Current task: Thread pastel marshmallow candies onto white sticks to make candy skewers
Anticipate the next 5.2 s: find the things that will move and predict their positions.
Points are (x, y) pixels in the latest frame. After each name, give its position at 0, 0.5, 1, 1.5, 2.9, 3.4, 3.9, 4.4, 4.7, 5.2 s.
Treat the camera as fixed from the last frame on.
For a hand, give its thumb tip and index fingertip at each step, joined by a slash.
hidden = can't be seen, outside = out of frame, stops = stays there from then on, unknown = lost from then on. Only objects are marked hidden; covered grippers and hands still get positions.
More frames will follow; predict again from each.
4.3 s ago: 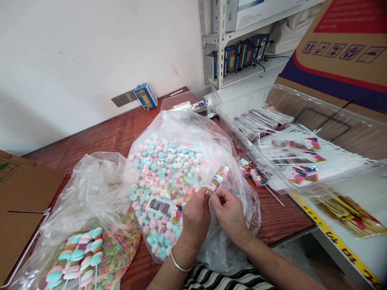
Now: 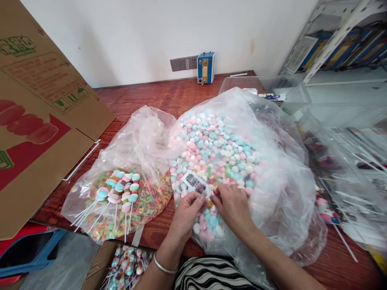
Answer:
printed clear candy wrapper: (200, 186) (200, 185) (205, 182) (207, 184) (200, 183) (200, 185) (162, 205) outside (53, 277) (158, 193)
pastel marshmallow skewer: (134, 188) (134, 188) (134, 188) (134, 188) (134, 188) (134, 188) (134, 188) (132, 189) (144, 192) (201, 195)
left hand: (205, 195)/(205, 202) (217, 200)/(220, 193) (215, 178)/(213, 178) (209, 176)/(206, 182) (199, 179)/(201, 181) (198, 180)/(199, 183) (157, 201)/(164, 203) outside (29, 281)/(50, 273) (158, 186)/(163, 187)
right hand: (214, 195)/(217, 196) (225, 182)/(220, 184) (224, 181)/(227, 187) (231, 181)/(231, 197) (216, 197)/(215, 184) (212, 199)/(211, 185) (202, 202)/(195, 191) (130, 212)/(134, 216) (164, 206)/(167, 214) (240, 218)/(230, 209)

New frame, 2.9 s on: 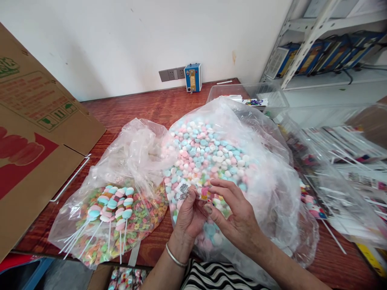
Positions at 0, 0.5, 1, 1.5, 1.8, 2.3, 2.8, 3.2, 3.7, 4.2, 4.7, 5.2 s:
printed clear candy wrapper: (193, 193) (194, 194) (159, 218) outside outside (154, 206) (163, 200) (176, 189) (188, 184) (192, 182) (196, 180) (201, 180)
pastel marshmallow skewer: (128, 203) (128, 203) (128, 203) (126, 205) (138, 207) (195, 206) (205, 209) (205, 206) (209, 201) (210, 196) (212, 194) (214, 194)
left hand: (193, 188)/(195, 189) (192, 189)/(194, 192) (151, 217)/(158, 217) outside outside (152, 200)/(157, 201) (169, 194)/(168, 195) (181, 184)/(181, 184) (192, 176)/(193, 175) (199, 177)/(203, 176) (201, 174)/(204, 176) (208, 179)/(212, 184)
right hand: (210, 206)/(207, 193) (206, 208)/(203, 194) (195, 213)/(187, 203) (125, 229)/(129, 234) (160, 220)/(163, 228) (233, 225)/(223, 216) (245, 227)/(235, 217) (234, 221)/(231, 224) (231, 225)/(226, 228) (229, 216)/(223, 224) (228, 218)/(226, 220) (230, 207)/(227, 220)

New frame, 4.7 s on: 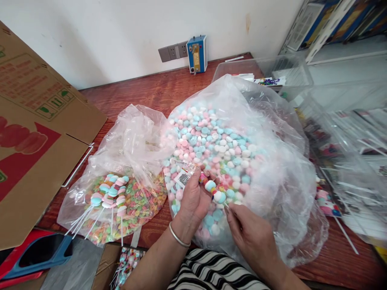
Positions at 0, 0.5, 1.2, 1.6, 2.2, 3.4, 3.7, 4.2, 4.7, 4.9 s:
printed clear candy wrapper: (195, 172) (199, 171) (193, 168) (197, 166) (201, 167) (197, 163) (199, 165) (205, 158) (203, 167) (206, 169)
pastel marshmallow skewer: (211, 187) (213, 187) (211, 185) (213, 184) (213, 181) (214, 181) (216, 180) (220, 175) (220, 182) (220, 181)
left hand: (199, 166)/(203, 167) (206, 171)/(211, 177) (199, 157)/(200, 156) (204, 160)/(208, 157) (204, 159)/(208, 167) (200, 155)/(204, 161) (200, 157)/(209, 164) (206, 157)/(217, 159) (200, 152)/(212, 158) (202, 150)/(212, 156)
right hand: (226, 212)/(225, 213) (229, 201)/(225, 213) (228, 209)/(225, 202) (230, 200)/(226, 213) (226, 204)/(220, 200) (229, 207)/(225, 205) (231, 204)/(225, 206) (234, 195)/(230, 205) (235, 205)/(231, 214) (235, 208)/(232, 203)

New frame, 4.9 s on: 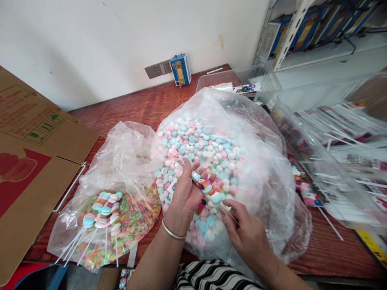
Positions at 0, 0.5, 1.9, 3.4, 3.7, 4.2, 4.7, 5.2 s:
printed clear candy wrapper: (193, 176) (195, 175) (201, 178) (203, 183) (206, 180) (207, 170) (212, 167) (212, 168)
pastel marshmallow skewer: (206, 186) (205, 186) (210, 186) (207, 187) (209, 185) (209, 173) (213, 168) (213, 170)
left hand: (188, 158)/(199, 163) (196, 166)/(209, 164) (201, 162)/(206, 164) (192, 157)/(202, 156) (200, 162)/(208, 162) (220, 169)/(220, 168) (229, 185)/(234, 184) (225, 181)/(225, 183)
right hand: (224, 211)/(222, 205) (227, 205)/(224, 216) (228, 207)/(225, 213) (228, 209)/(223, 222) (225, 208)/(223, 218) (225, 199)/(223, 207) (232, 192)/(225, 198) (230, 192)/(226, 191)

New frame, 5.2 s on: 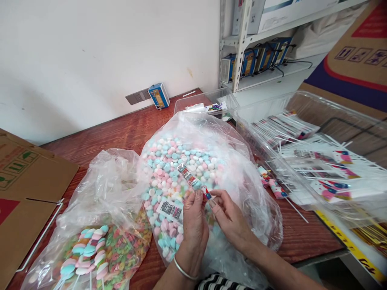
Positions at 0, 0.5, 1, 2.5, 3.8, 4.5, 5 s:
printed clear candy wrapper: (193, 180) (195, 190) (203, 185) (242, 204) (250, 199) (238, 190) (244, 192)
pastel marshmallow skewer: (194, 182) (195, 191) (204, 186) (242, 204) (250, 199) (236, 191) (243, 192)
left hand: (204, 191)/(206, 192) (211, 208)/(213, 205) (215, 199)/(217, 194) (229, 211)/(233, 214) (231, 210)/(237, 211) (221, 201)/(225, 200) (227, 205)/(233, 204)
right hand: (210, 200)/(209, 200) (211, 208)/(218, 225) (217, 200)/(217, 208) (314, 228)/(310, 227) (244, 216)/(245, 224) (280, 229)/(279, 239) (250, 214)/(247, 222)

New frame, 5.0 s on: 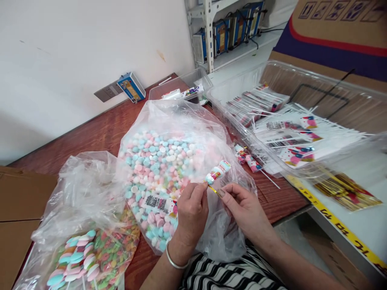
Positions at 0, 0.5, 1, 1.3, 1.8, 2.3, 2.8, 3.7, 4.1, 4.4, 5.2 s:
printed clear candy wrapper: (218, 172) (219, 174) (208, 168) (213, 170) (208, 167) (211, 170) (212, 170) (198, 213) (185, 248) (187, 191) hidden
pastel marshmallow skewer: (216, 173) (218, 175) (207, 169) (212, 171) (208, 168) (211, 170) (212, 170) (198, 215) (185, 250) (187, 188) hidden
gold twist tie: (212, 189) (210, 187) (202, 184) (205, 185) (204, 184) (206, 189) (205, 185) (202, 193) (199, 208) (195, 210) hidden
left hand: (203, 188)/(209, 186) (204, 189)/(209, 186) (203, 183)/(201, 182) (204, 184)/(202, 183) (204, 182)/(204, 182) (206, 185)/(206, 183) (197, 187)/(204, 183) (192, 195)/(203, 199) (136, 211)/(203, 217) (179, 229)/(202, 185) unknown
right hand: (222, 193)/(221, 200) (214, 191)/(212, 194) (214, 183)/(209, 179) (209, 188)/(208, 195) (209, 183)/(206, 186) (207, 186)/(206, 187) (206, 186)/(206, 190) (206, 193)/(209, 196) (204, 205)/(200, 212) (195, 204)/(198, 211) (171, 205)/(173, 200)

